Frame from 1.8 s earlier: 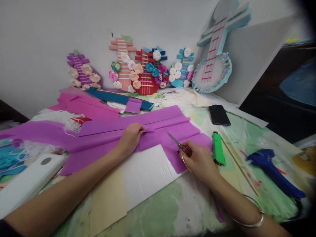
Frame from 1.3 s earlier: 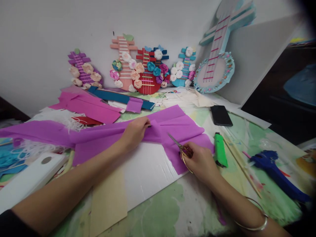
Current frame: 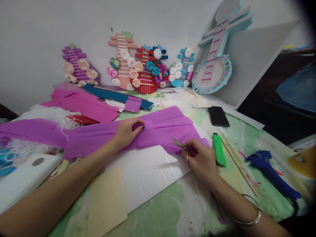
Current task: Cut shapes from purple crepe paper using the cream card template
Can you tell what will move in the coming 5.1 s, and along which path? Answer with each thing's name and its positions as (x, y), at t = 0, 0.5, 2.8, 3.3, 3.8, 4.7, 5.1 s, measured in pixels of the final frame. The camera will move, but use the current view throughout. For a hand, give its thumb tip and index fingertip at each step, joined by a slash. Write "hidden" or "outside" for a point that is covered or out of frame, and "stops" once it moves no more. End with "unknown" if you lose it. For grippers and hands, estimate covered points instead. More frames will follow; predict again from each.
gold-handled scissors: (185, 149) (190, 147) (229, 155) (234, 162) stops
left hand: (144, 126)/(145, 125) (142, 127)/(144, 126) (143, 147)/(140, 148) (111, 122)/(105, 120) unknown
right hand: (185, 151)/(184, 148) (183, 150)/(185, 147) (227, 153)/(230, 153) (180, 157)/(177, 143) (178, 162)/(168, 153) (178, 166)/(169, 159) (176, 164)/(171, 166)

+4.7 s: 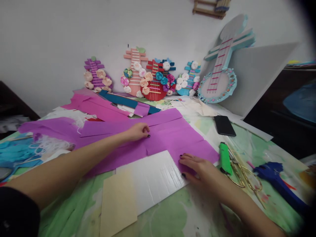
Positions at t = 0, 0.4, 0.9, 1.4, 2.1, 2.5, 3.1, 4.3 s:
green utility knife: (225, 158) (225, 158) (225, 158) (225, 158) (225, 158) (225, 158) (225, 158) (224, 147)
left hand: (150, 134)/(149, 131) (150, 132)/(149, 130) (156, 138)/(158, 140) (157, 151)/(161, 153) (150, 156)/(159, 156) (150, 155)/(157, 155) (149, 154)/(157, 153) (150, 154)/(154, 159)
right hand: (185, 171)/(176, 164) (183, 169)/(178, 170) (183, 170)/(179, 171) (175, 159)/(171, 156) (166, 164)/(161, 152) (163, 165)/(158, 150) (163, 164)/(160, 150) (221, 150)/(228, 143)

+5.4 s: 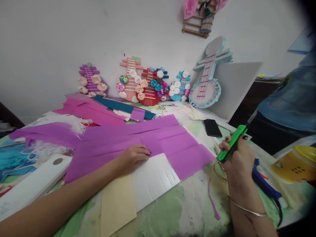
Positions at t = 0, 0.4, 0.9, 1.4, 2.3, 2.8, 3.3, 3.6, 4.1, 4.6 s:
green utility knife: (233, 142) (221, 147) (190, 144) (189, 145) (184, 145) (181, 146) (180, 147) (180, 149) (181, 149) (177, 150)
left hand: (146, 156)/(151, 160) (145, 155)/(151, 160) (146, 154)/(153, 156) (145, 152)/(151, 152) (151, 148)/(160, 149) stops
right hand: (242, 134)/(233, 136) (226, 131)/(215, 139) (192, 148)/(189, 145) (194, 148)/(188, 146) (188, 147)/(178, 144) (188, 146)/(175, 144) (186, 148)/(175, 145) (187, 149)/(176, 146) (187, 149)/(176, 146) (182, 151)/(171, 147)

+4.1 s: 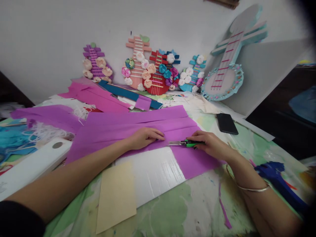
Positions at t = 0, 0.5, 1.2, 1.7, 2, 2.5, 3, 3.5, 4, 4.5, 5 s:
left hand: (157, 138)/(166, 140) (157, 139)/(165, 142) (155, 135)/(164, 139) (152, 136)/(164, 141) (152, 135)/(164, 139) (152, 131)/(156, 124) (149, 128)/(153, 123) (149, 131)/(153, 134) (158, 138)/(158, 136) (156, 139)/(160, 138) (157, 140)/(160, 138)
right hand: (196, 144)/(184, 140) (191, 146)/(179, 141) (191, 141)/(179, 137) (190, 141)/(178, 138) (195, 141)/(181, 137) (193, 141)/(180, 137) (193, 142)/(180, 137) (192, 142)/(179, 137) (191, 144)/(177, 139) (191, 148)/(178, 142) (193, 148)/(179, 143)

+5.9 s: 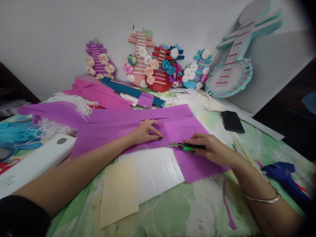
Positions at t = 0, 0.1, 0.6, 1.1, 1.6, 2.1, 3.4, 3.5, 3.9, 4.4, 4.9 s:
green utility knife: (188, 147) (189, 147) (187, 146) (191, 145) (186, 143) (185, 142) (183, 144) (184, 145) (184, 145) (186, 145) (182, 145)
left hand: (159, 138)/(163, 136) (159, 138)/(163, 136) (159, 138)/(163, 136) (159, 137)/(163, 136) (159, 136)/(163, 135) (159, 135)/(164, 133) (158, 134)/(163, 130) stops
right hand: (194, 149)/(181, 143) (195, 149)/(182, 143) (194, 149)/(180, 142) (197, 148)/(184, 141) (197, 143)/(180, 138) (194, 141)/(179, 136) (192, 145)/(176, 140) (194, 145)/(178, 141) (193, 146)/(178, 141) (195, 146)/(179, 140) (190, 146)/(176, 140)

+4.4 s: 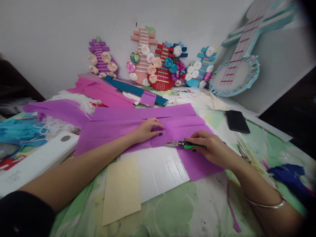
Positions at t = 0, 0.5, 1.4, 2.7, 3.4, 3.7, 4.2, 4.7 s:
green utility knife: (189, 145) (185, 144) (189, 148) (187, 149) (188, 150) (189, 149) (204, 130) (217, 129)
left hand: (160, 132)/(165, 129) (160, 132)/(166, 128) (162, 136)/(166, 128) (162, 135)/(166, 128) (162, 135)/(166, 129) (162, 135)/(166, 129) (158, 126)/(161, 118) (158, 127)/(153, 106)
right hand: (199, 146)/(182, 140) (194, 146)/(179, 139) (199, 149)/(182, 143) (195, 150)/(180, 144) (197, 151)/(180, 145) (197, 150)/(182, 145) (207, 133)/(201, 125) (221, 133)/(217, 128)

